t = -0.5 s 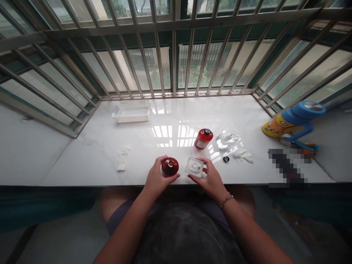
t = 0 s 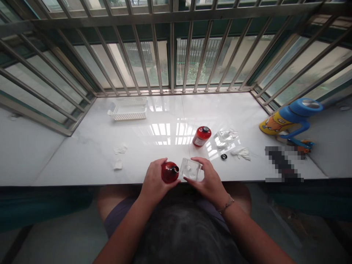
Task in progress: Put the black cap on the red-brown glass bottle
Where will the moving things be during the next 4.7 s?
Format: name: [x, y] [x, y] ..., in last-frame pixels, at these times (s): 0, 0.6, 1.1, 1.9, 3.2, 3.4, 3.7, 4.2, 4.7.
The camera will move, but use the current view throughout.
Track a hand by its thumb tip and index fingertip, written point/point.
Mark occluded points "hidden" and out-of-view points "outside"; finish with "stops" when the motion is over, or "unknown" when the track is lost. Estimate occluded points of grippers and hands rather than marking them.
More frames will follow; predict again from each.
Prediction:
right hand: [188, 177]/[193, 159] [192, 174]/[191, 159] [195, 172]/[189, 158] [197, 171]/[188, 157] [199, 171]/[185, 157] stops

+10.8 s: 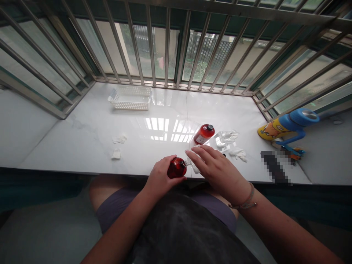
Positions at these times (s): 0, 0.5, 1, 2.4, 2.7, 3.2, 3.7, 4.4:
clear square container: [194, 162] [195, 161] [195, 159] [195, 153] [195, 152] [195, 151] [194, 149] [194, 148]

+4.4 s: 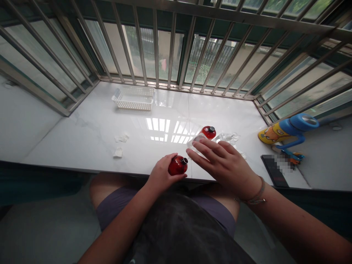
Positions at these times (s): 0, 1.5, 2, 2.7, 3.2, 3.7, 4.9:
red-brown glass bottle: [178, 166] [180, 163] [178, 159] [196, 164] [163, 169] [154, 173] [147, 178]
clear square container: [197, 148] [202, 154] [230, 163] [236, 167] stops
small white tissue wad: [235, 138] [235, 138] [235, 138] [235, 138] [235, 138] [240, 138] [186, 158]
left hand: [185, 176]/[178, 154] [189, 174]/[181, 152] [185, 167]/[177, 148] [202, 176]/[196, 153] [171, 177]/[158, 155] [164, 181]/[151, 159] [156, 186]/[145, 163]
right hand: [203, 159]/[188, 152] [207, 158]/[196, 147] [224, 168]/[236, 157] [234, 169]/[243, 160] [250, 146]/[248, 144] [241, 137]/[241, 139] [189, 160]/[185, 162]

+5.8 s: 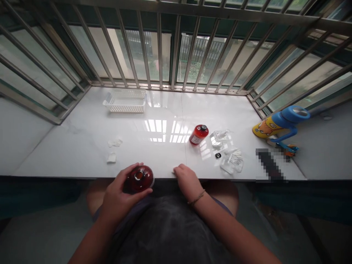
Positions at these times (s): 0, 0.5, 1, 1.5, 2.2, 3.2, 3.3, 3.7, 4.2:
red-brown glass bottle: [141, 179] [171, 162] [198, 148] [197, 154] stops
black bottle cap: [218, 155] [218, 155] [218, 155] [217, 155] [210, 147] [201, 150] stops
small white tissue wad: [174, 172] [236, 149] [244, 143] [242, 141] stops
left hand: [150, 187]/[137, 165] [179, 171]/[169, 150] [205, 158]/[197, 140] [203, 163]/[197, 146] [206, 161]/[202, 145] stops
right hand: [178, 173]/[175, 176] [236, 149]/[235, 147] [238, 141]/[237, 141] [219, 157]/[219, 156] [211, 150]/[211, 144] [201, 152]/[203, 150] [202, 152]/[202, 149] [201, 160]/[210, 148] [204, 159]/[213, 151]

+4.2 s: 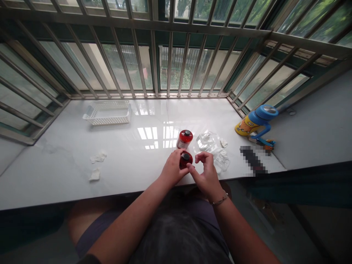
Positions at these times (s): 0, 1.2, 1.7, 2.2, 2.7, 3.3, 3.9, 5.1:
clear square container: [221, 164] [221, 164] [217, 164] [209, 163] stops
long crumpled white tissue: [222, 155] [222, 155] [224, 154] [226, 154] [224, 149] [214, 159] stops
left hand: [192, 167]/[187, 150] [190, 166]/[187, 150] [194, 176]/[187, 159] [206, 196]/[213, 177] [206, 193]/[213, 168] stops
right hand: [189, 165]/[197, 156] [187, 161]/[192, 152] [216, 165]/[222, 153] [226, 155]/[222, 149] [223, 151]/[223, 142] [215, 164]/[221, 153] [219, 170]/[223, 155] [212, 162]/[224, 159]

